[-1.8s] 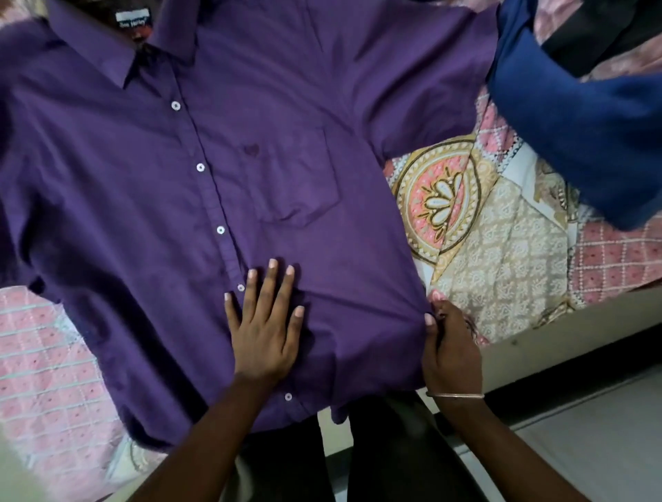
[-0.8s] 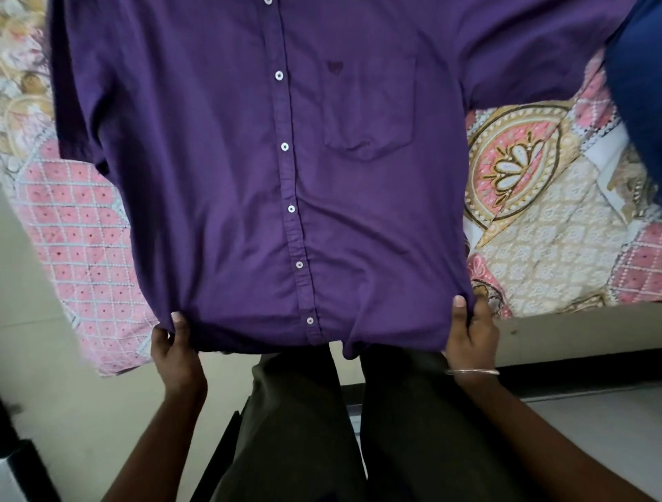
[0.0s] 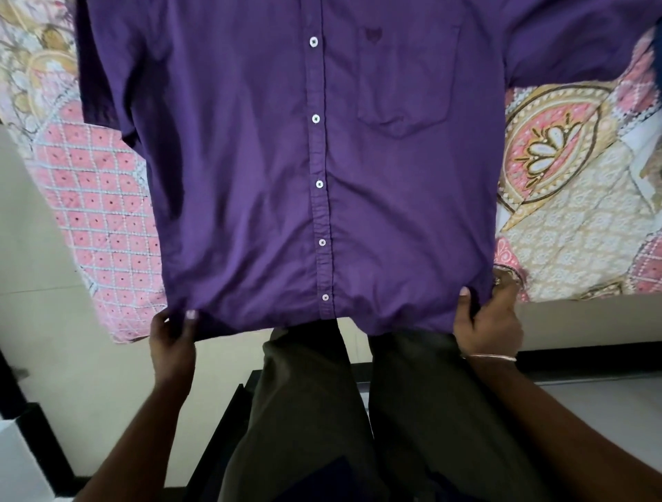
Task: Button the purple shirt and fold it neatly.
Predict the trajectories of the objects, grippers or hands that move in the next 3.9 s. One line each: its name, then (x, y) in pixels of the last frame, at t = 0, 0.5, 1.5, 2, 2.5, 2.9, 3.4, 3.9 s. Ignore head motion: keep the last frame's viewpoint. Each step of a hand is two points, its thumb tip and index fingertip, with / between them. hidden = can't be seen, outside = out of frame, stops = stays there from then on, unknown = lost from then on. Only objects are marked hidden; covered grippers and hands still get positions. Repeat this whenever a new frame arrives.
purple button-up shirt: (321, 129) (319, 139) (298, 108) (293, 112) (219, 72) (375, 62) (425, 102) (486, 64)
left hand: (193, 315)/(184, 314) (177, 335)/(184, 342) (79, 83)/(117, 126) (13, 64)/(12, 85) outside outside outside outside
right hand: (470, 289)/(498, 273) (460, 295)/(483, 261) (203, 125)/(225, 55) (214, 128)/(233, 62) (203, 123)/(226, 60) (290, 58)/(360, 8) (498, 31)/(510, 42) outside

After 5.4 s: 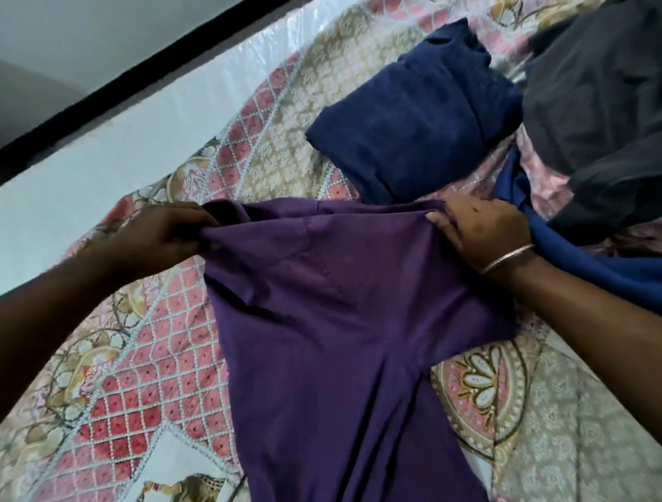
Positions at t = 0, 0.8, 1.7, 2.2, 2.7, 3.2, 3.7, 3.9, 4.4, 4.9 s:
purple button-up shirt: (341, 347) (342, 341) (344, 370) (352, 385) (353, 382) (355, 368) (350, 366) (361, 361) (350, 359) (346, 359)
left hand: (216, 240)/(225, 236) (283, 215)/(282, 192) (387, 320)/(390, 284) (388, 319)/(390, 284) (389, 325)/(392, 289) (430, 362)/(435, 329) (395, 323)/(380, 276) (400, 321)/(388, 273) (399, 320)/(365, 269) (400, 321)/(368, 269)
right hand: (434, 205)/(458, 212) (465, 186)/(478, 179) (421, 499)/outside outside outside outside (444, 412)/(454, 386) (462, 320)/(504, 302) (484, 277)/(502, 272) (473, 274)/(495, 269)

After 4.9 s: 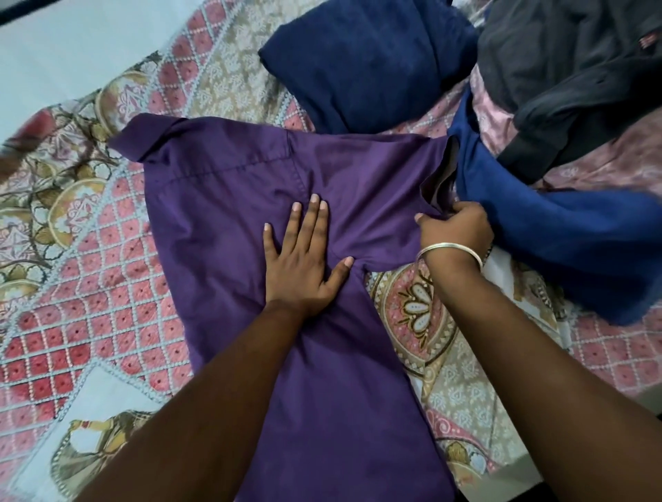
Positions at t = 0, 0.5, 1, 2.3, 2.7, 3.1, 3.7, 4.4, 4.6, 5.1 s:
purple button-up shirt: (295, 295) (286, 316) (269, 329) (270, 327) (286, 319) (287, 323) (271, 311) (272, 309) (271, 327) (283, 355)
left hand: (349, 256)/(320, 205) (259, 199)/(309, 214) (242, 239)/(216, 216) (224, 220)/(213, 195) (348, 322)/(378, 283) (335, 294)/(340, 284) (313, 311)/(319, 293) (291, 380)/(296, 365) (262, 482)/(225, 461) outside
right hand: (420, 212)/(441, 209) (337, 228)/(317, 193) (289, 287)/(302, 260) (326, 347)/(337, 319) (431, 443)/(435, 442) outside/(443, 494) outside (400, 471)/(414, 459) (401, 491)/(414, 486) outside

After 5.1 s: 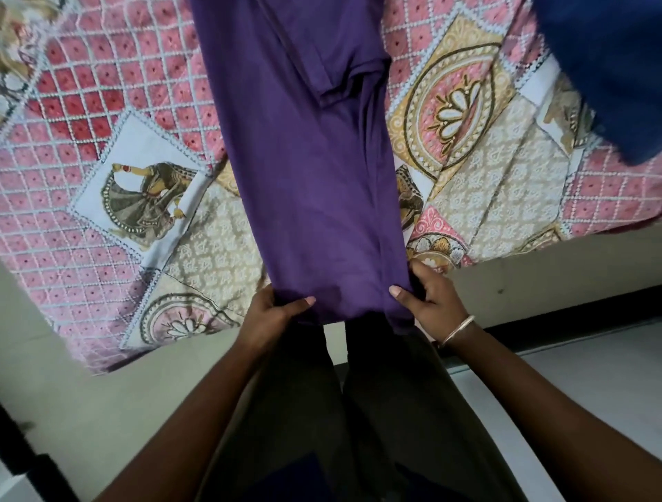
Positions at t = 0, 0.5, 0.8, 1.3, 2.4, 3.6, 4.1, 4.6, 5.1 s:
purple button-up shirt: (310, 135) (310, 152) (314, 171) (309, 164) (301, 108) outside outside (286, 0) outside
left hand: (313, 302)/(308, 292) (304, 332)/(306, 323) (301, 339)/(305, 335) (296, 370)/(306, 334) (248, 201)/(253, 205) (250, 117)/(244, 120) (208, 65)/(207, 96) (222, 88)/(214, 103) (213, 44)/(230, 80)
right hand: (389, 287)/(390, 275) (392, 303)/(414, 279) (396, 314)/(396, 308) (411, 306)/(400, 298) (399, 181)/(396, 190) (372, 110)/(386, 93) (388, 18)/(388, 45) (382, 28)/(401, 56) (373, 13)/(379, 59)

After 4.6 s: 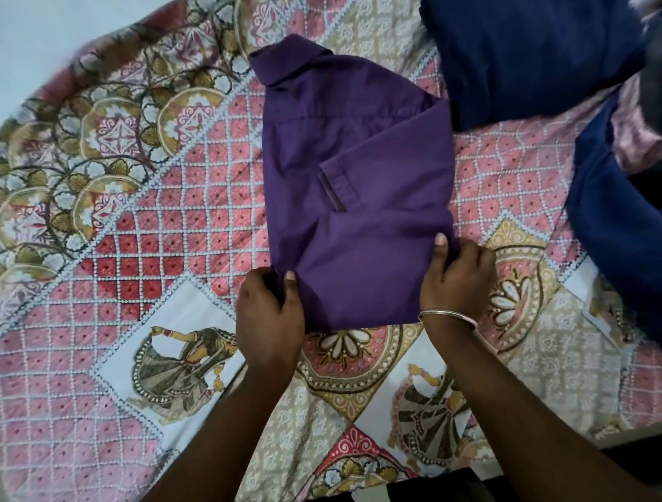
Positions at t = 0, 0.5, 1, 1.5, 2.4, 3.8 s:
purple button-up shirt: (357, 202) (365, 202) (394, 327) (383, 251) (367, 238) (369, 243)
left hand: (287, 269)/(273, 276) (290, 240)/(297, 264) (300, 375)/(287, 343) (318, 238)/(305, 246) (324, 178)/(291, 145) (292, 236)/(303, 255)
right hand: (444, 233)/(454, 248) (445, 234)/(441, 258) (482, 346)/(490, 322) (454, 231)/(450, 234) (409, 200)/(431, 172) (429, 218)/(445, 238)

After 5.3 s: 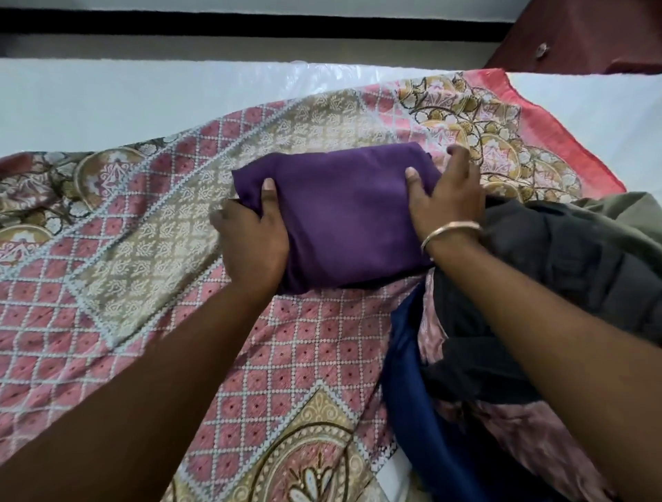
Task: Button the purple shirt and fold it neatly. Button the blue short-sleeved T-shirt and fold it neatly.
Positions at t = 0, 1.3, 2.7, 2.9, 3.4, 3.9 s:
purple button-up shirt: (339, 217) (412, 236) stops
blue T-shirt: (419, 404) (419, 404) outside outside outside outside
dark grey shirt: (559, 295) (564, 306) outside outside outside outside
pink patterned garment: (538, 440) (538, 440) (538, 440) (541, 425) outside (473, 471)
left hand: (266, 179)/(256, 205) (491, 352)/(459, 295) outside outside outside/(559, 465) outside
right hand: (413, 167)/(442, 157) (480, 315)/(551, 274) outside/(587, 486) (598, 449)/(528, 439) outside outside

